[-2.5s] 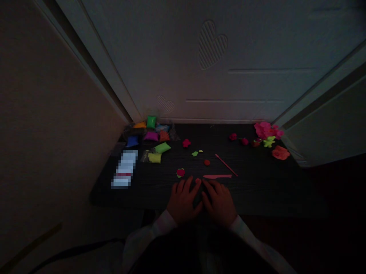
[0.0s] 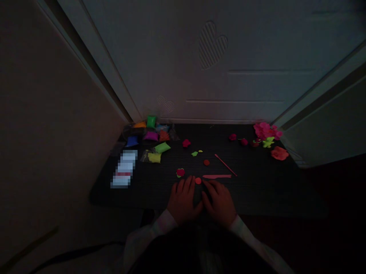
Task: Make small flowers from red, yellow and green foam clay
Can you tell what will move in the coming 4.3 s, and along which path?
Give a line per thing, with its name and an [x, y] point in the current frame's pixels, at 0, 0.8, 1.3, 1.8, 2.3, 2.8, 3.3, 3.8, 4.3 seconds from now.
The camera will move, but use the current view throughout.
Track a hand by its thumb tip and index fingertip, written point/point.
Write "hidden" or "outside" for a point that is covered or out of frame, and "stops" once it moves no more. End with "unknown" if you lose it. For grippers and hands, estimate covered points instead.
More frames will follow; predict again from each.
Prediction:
orange-red clay disc: [198, 181] [198, 180] [197, 179] [197, 179] [197, 179] [197, 180] [195, 182] [179, 173] [179, 173]
left hand: [202, 200]/[195, 179] [202, 200]/[198, 178] [203, 200]/[201, 180] [203, 192]/[202, 177] [196, 188]/[194, 174] [164, 179]/[165, 174] stops
right hand: [204, 193]/[203, 182] [204, 193]/[203, 182] [204, 192]/[203, 182] [204, 193]/[204, 181] [205, 191]/[205, 181] [199, 178]/[198, 178] [196, 179]/[197, 182] [182, 170]/[182, 172] [183, 171]/[183, 172]

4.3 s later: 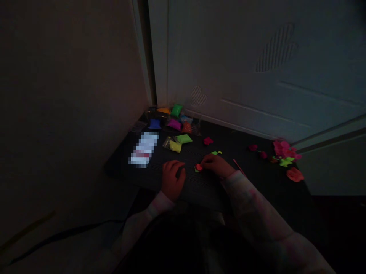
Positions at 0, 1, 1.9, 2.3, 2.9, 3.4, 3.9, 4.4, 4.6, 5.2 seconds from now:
orange-red clay disc: [198, 167] [199, 167] [224, 176] [230, 177] [230, 179] [206, 167] [205, 158] stops
layered red and green clay stack: [197, 169] [197, 169] [220, 177] [224, 173] [225, 175] [204, 165] [203, 158] stops
small yellow clay piece: [220, 152] [220, 152] [220, 152] [220, 152] [220, 152] [220, 152] [220, 152] [220, 152] [219, 151] [212, 176]
left hand: [183, 169]/[185, 165] [196, 174]/[195, 163] [219, 178]/[228, 166] [224, 177]/[226, 157] [225, 180]/[232, 165] [209, 165]/[203, 158] [208, 159]/[206, 149] [202, 157]/[201, 150] [200, 158]/[201, 153] [217, 172]/[215, 178]
right hand: [201, 166]/[201, 167] [206, 163]/[204, 162] [225, 187]/[222, 180] [223, 187]/[220, 182] [223, 187]/[220, 182] [223, 187]/[220, 182] [225, 165]/[224, 163] [224, 158]/[224, 154] [222, 152]/[219, 150] [215, 178]/[210, 176]

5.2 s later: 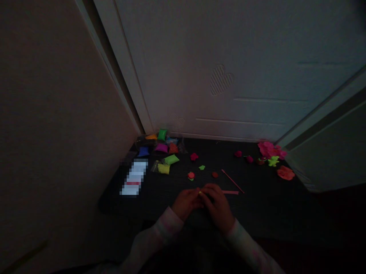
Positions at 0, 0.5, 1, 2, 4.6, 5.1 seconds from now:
left hand: [200, 188]/[202, 194] [201, 191]/[202, 193] [198, 187]/[201, 191] [202, 192]/[202, 186] [187, 207]/[191, 178] [188, 166]/[206, 165]
right hand: [201, 194]/[198, 193] [201, 196]/[197, 189] [203, 194]/[199, 191] [200, 196]/[194, 190] [187, 210]/[188, 178] [218, 195]/[212, 184]

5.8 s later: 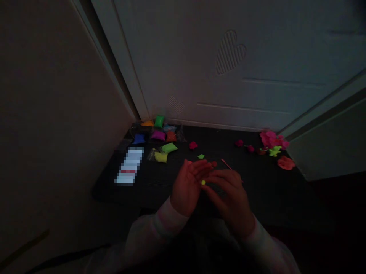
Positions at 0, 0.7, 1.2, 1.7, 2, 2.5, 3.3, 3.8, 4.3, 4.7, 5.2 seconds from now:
small yellow clay piece: [203, 183] [215, 190] [214, 191] [212, 191] [209, 191] [210, 193] [211, 194] [209, 191] stops
left hand: [187, 159]/[207, 161] [216, 194]/[221, 193] [216, 194]/[219, 191] [214, 194]/[217, 194] [215, 196]/[216, 194] [215, 198]/[217, 202] [215, 199]/[219, 194] [213, 196]/[215, 196] [214, 199]/[213, 191] [210, 193]/[211, 194] [209, 193]/[210, 193]
right hand: [204, 186]/[204, 182] [217, 196]/[216, 186] [217, 196]/[214, 189] [214, 196]/[212, 188] [214, 196]/[211, 190] [214, 200]/[212, 194] [214, 199]/[209, 190] [218, 200]/[213, 182] [210, 193]/[209, 191] [209, 191]/[206, 189] [211, 189]/[208, 188]

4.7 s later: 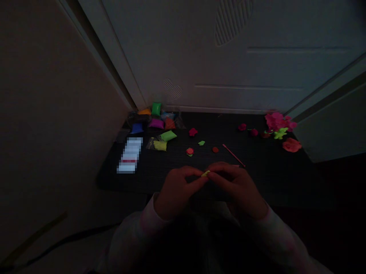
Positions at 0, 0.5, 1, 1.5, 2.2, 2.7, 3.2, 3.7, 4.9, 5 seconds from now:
left hand: [209, 178]/[210, 179] [208, 178]/[209, 178] [194, 171]/[195, 171] [200, 184]/[205, 174] [200, 185]/[204, 176] [195, 180]/[197, 176] [198, 183]/[203, 175] [196, 183]/[200, 176] [199, 184]/[204, 176] [200, 185]/[205, 176]
right hand: [207, 176]/[205, 174] [210, 174]/[206, 173] [204, 170]/[203, 173] [211, 181]/[207, 169] [208, 184]/[204, 171] [206, 186]/[202, 172] [205, 185]/[202, 171] [203, 186]/[201, 173] [209, 182]/[204, 172] [210, 183]/[205, 173]

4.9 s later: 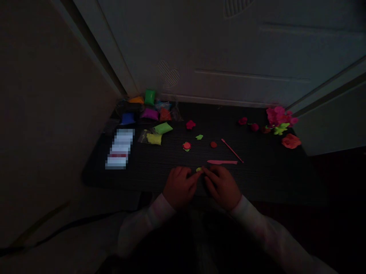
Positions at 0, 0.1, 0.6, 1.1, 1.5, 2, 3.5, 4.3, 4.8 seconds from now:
left hand: [195, 181]/[201, 172] [196, 182]/[202, 173] [200, 174]/[199, 168] [198, 173]/[197, 168] [198, 177]/[199, 172] [199, 178]/[201, 171] [190, 174]/[198, 167] stops

